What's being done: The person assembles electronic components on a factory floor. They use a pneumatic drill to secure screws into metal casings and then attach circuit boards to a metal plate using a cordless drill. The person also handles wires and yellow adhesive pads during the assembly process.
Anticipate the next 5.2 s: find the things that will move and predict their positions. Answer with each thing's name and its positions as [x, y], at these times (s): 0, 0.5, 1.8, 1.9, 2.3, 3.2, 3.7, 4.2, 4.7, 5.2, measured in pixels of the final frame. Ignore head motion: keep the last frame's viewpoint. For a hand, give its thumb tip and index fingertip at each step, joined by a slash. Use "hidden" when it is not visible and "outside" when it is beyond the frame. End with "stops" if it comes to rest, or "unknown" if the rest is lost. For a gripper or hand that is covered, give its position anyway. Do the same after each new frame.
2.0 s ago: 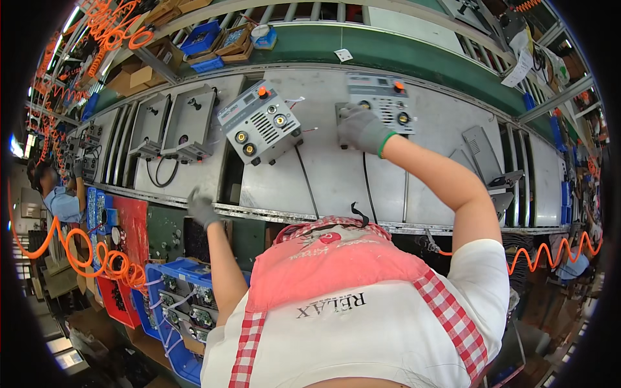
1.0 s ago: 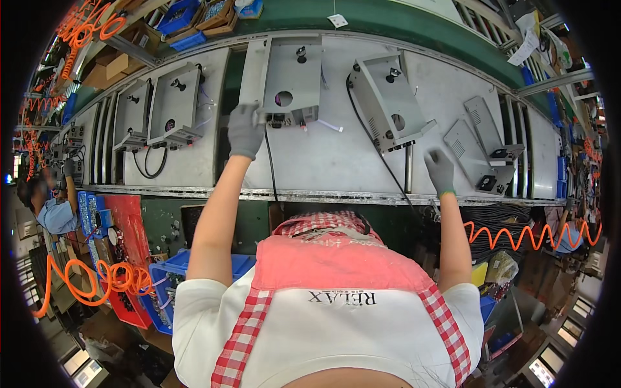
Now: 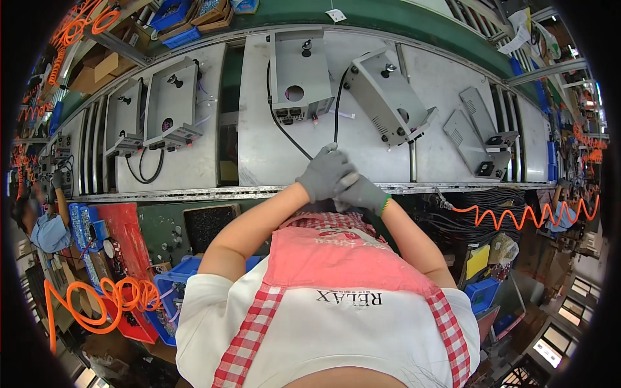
grey metal machine casing: [388, 95] [388, 95] [359, 96] [363, 97] [162, 111] stops
black power cable: [289, 139] [283, 142] [241, 141] [237, 152] [237, 152] hidden hidden hidden hidden hidden
black power cable: [337, 121] [317, 130] [306, 132] [288, 152] [288, 152] hidden hidden hidden hidden hidden
light grey conveyor pallet: [325, 131] [325, 131] [325, 131] [313, 109] [297, 120] [272, 110] hidden hidden hidden hidden
light grey conveyor pallet: [454, 118] [454, 118] [454, 118] [454, 118] [454, 118] [454, 118] [454, 125] [422, 114] [377, 111] [377, 111]
grey vented L-shaped panel: [473, 145] [473, 145] [473, 145] [473, 145] [473, 145] [473, 145] [473, 145] [473, 145] [416, 136] [390, 123]
left hand: [349, 176]/[346, 173] [330, 159]/[322, 162] [293, 162]/[280, 155] [280, 175]/[263, 169] [268, 184]/[250, 176] [344, 88]/[347, 73] [416, 163]/[423, 158] [380, 158]/[383, 153] [445, 165]/[443, 147] [447, 154]/[443, 145]
right hand: [336, 198]/[338, 196] [458, 128]/[459, 125] [352, 122]/[355, 109] [383, 124]/[388, 110] [382, 167]/[393, 164] [358, 170]/[352, 168] [406, 252]/[402, 251] [480, 232]/[482, 241] [483, 231]/[481, 232] [479, 230]/[476, 227]

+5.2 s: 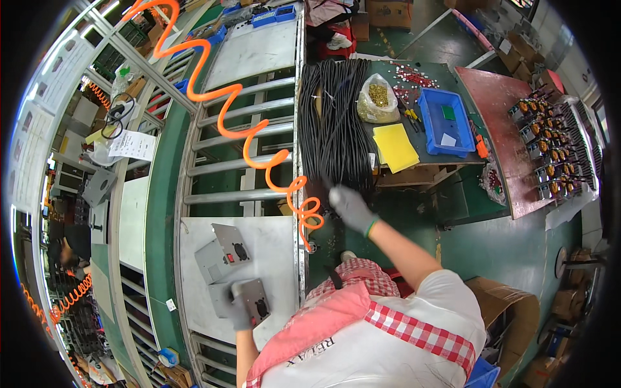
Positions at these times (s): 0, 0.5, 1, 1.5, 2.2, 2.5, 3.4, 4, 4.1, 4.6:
grey vented L-shaped panel: [241, 301] [239, 296] [239, 296] [239, 296] [239, 296] [239, 296] [242, 326] [240, 336] stops
grey vented L-shaped panel: [221, 254] [221, 254] [221, 254] [221, 254] [221, 254] [221, 254] [221, 254] [230, 298] stops
black power cable with stripped wires: [328, 184] [353, 257] [315, 297] [246, 299] [247, 299] [252, 304] [275, 339] [274, 352] stops
black power cable with stripped wires: [328, 184] [354, 259] [309, 304] [250, 295] [246, 293] [248, 304] stops
left hand: [244, 285]/[240, 280] [349, 286]/[353, 279] [299, 316]/[298, 306] [251, 310]/[248, 304] [248, 316]/[255, 309] [254, 306]/[261, 310] [246, 337]/[237, 338] [249, 303]/[248, 300] [249, 309]/[250, 307] [244, 315]/[247, 309]
right hand: [335, 199]/[334, 197] [356, 242]/[340, 237] [290, 282]/[275, 259] [254, 300]/[258, 296] [258, 302]/[264, 299] [256, 309]/[258, 302] [252, 311]/[253, 310] [246, 300]/[250, 302] [248, 300]/[252, 302] [247, 305]/[250, 303]

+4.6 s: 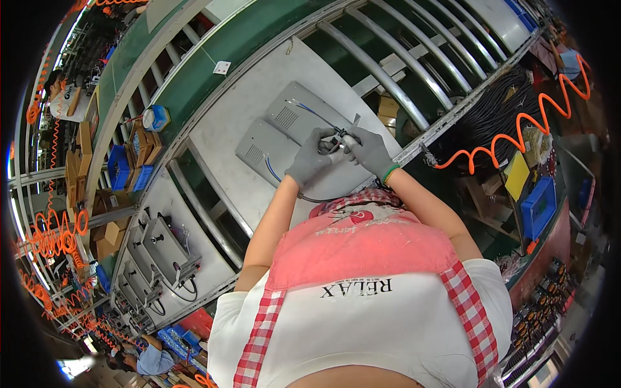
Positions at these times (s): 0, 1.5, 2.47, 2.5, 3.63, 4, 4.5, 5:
grey vented L-shaped panel: [309, 116] [313, 124] [303, 124] [303, 125] [300, 129] [299, 129] [299, 131] [310, 154]
black power cable with stripped wires: [347, 137] [372, 176] [342, 158] [340, 158] [330, 161] [346, 187] [349, 195] [394, 230]
left hand: [334, 145]/[335, 141] [316, 137]/[320, 139] [315, 144]/[312, 133] [316, 144]/[313, 135] [320, 146]/[315, 139] [318, 150]/[315, 141] [311, 148]/[303, 141] [389, 156]/[387, 148]
right hand: [347, 139]/[346, 140] [320, 147]/[319, 150] [320, 152]/[320, 150] [322, 152]/[322, 151] [327, 152]/[330, 155] [326, 155]/[325, 165] [319, 153]/[320, 163] [432, 229]/[430, 230]

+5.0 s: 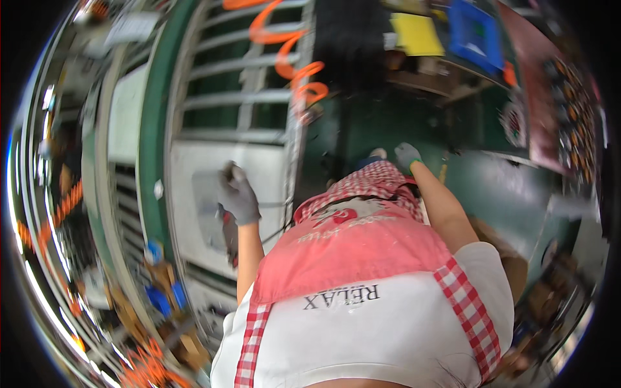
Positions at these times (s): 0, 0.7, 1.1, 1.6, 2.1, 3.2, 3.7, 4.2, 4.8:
grey metal plate with round hole: hidden [476, 298] [476, 298] [459, 300] [506, 320] [538, 174] [490, 57] [475, 52] [474, 61]
grey metal plate with round hole: hidden hidden hidden hidden hidden hidden hidden [490, 8] [470, 18]
left hand: [241, 168]/[237, 164] [468, 149]/[468, 149] [507, 160]/[506, 160] [517, 205]/[515, 203] [534, 275]/[532, 267] [543, 175]/[541, 176] [496, 64]/[494, 66] [482, 66]/[488, 82] [414, 64]/[412, 42]
right hand: [396, 153]/[398, 155] [369, 247]/[368, 247] [432, 236]/[425, 235] [472, 322]/[462, 322] [504, 319]/[503, 319] [530, 323]/[522, 328] unknown

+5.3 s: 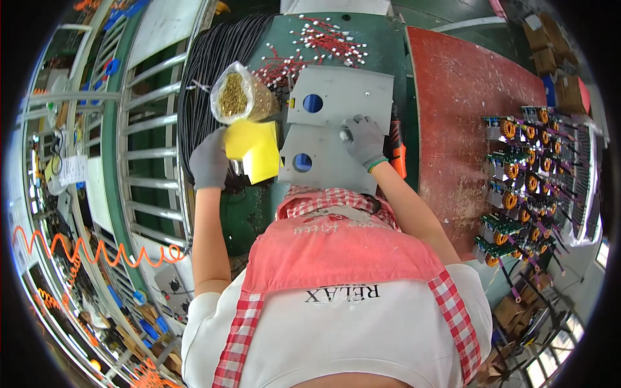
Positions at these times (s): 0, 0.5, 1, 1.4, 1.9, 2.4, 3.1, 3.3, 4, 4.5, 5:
yellow insulating sheet: [247, 139] [352, 108] [351, 105] stops
yellow insulating sheet: [261, 162] [261, 162] [261, 162] [261, 162] [252, 155] [319, 169] [338, 166] stops
yellow insulating sheet: hidden hidden hidden hidden [256, 155] [302, 158] [259, 154] [263, 146] stops
left hand: [224, 144]/[226, 132] [320, 103]/[318, 97] [322, 101]/[320, 96] [304, 102]/[300, 95] [255, 177]/[258, 158] [295, 164]/[290, 162] [264, 179]/[264, 176] [276, 168]/[279, 177] [320, 152]/[313, 146] stops
right hand: [344, 132]/[347, 124] [381, 111]/[383, 104] [382, 106]/[384, 101] [388, 109]/[389, 103] [409, 166]/[406, 163] [361, 162]/[362, 155] [372, 164]/[373, 161] stops

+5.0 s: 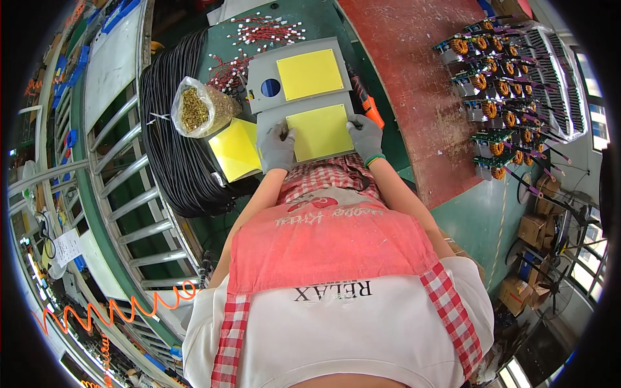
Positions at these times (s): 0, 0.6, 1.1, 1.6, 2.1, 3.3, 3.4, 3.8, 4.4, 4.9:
circuit board with copper coil: hidden [500, 172] [474, 173] [325, 48] [307, 70] [313, 71] stops
circuit board with copper coil: hidden hidden hidden hidden hidden [504, 140] [504, 140] [497, 147] [335, 111] [324, 130]
left hand: [293, 131]/[284, 123] [250, 126]/[250, 122] [412, 136]/[428, 109] [250, 38]/[261, 37] [255, 99]/[258, 98] [279, 70]/[269, 78] [264, 70]/[259, 76] [255, 87]/[258, 88] [363, 114]/[350, 101] [265, 131]/[274, 129]
right hand: [349, 124]/[350, 119] [529, 180]/[527, 182] [500, 128]/[492, 128] [346, 104]/[355, 62] [331, 90]/[331, 55] [334, 85]/[344, 58] [365, 82]/[382, 58] [513, 136]/[515, 139] [389, 113]/[380, 88] [345, 155]/[356, 112]

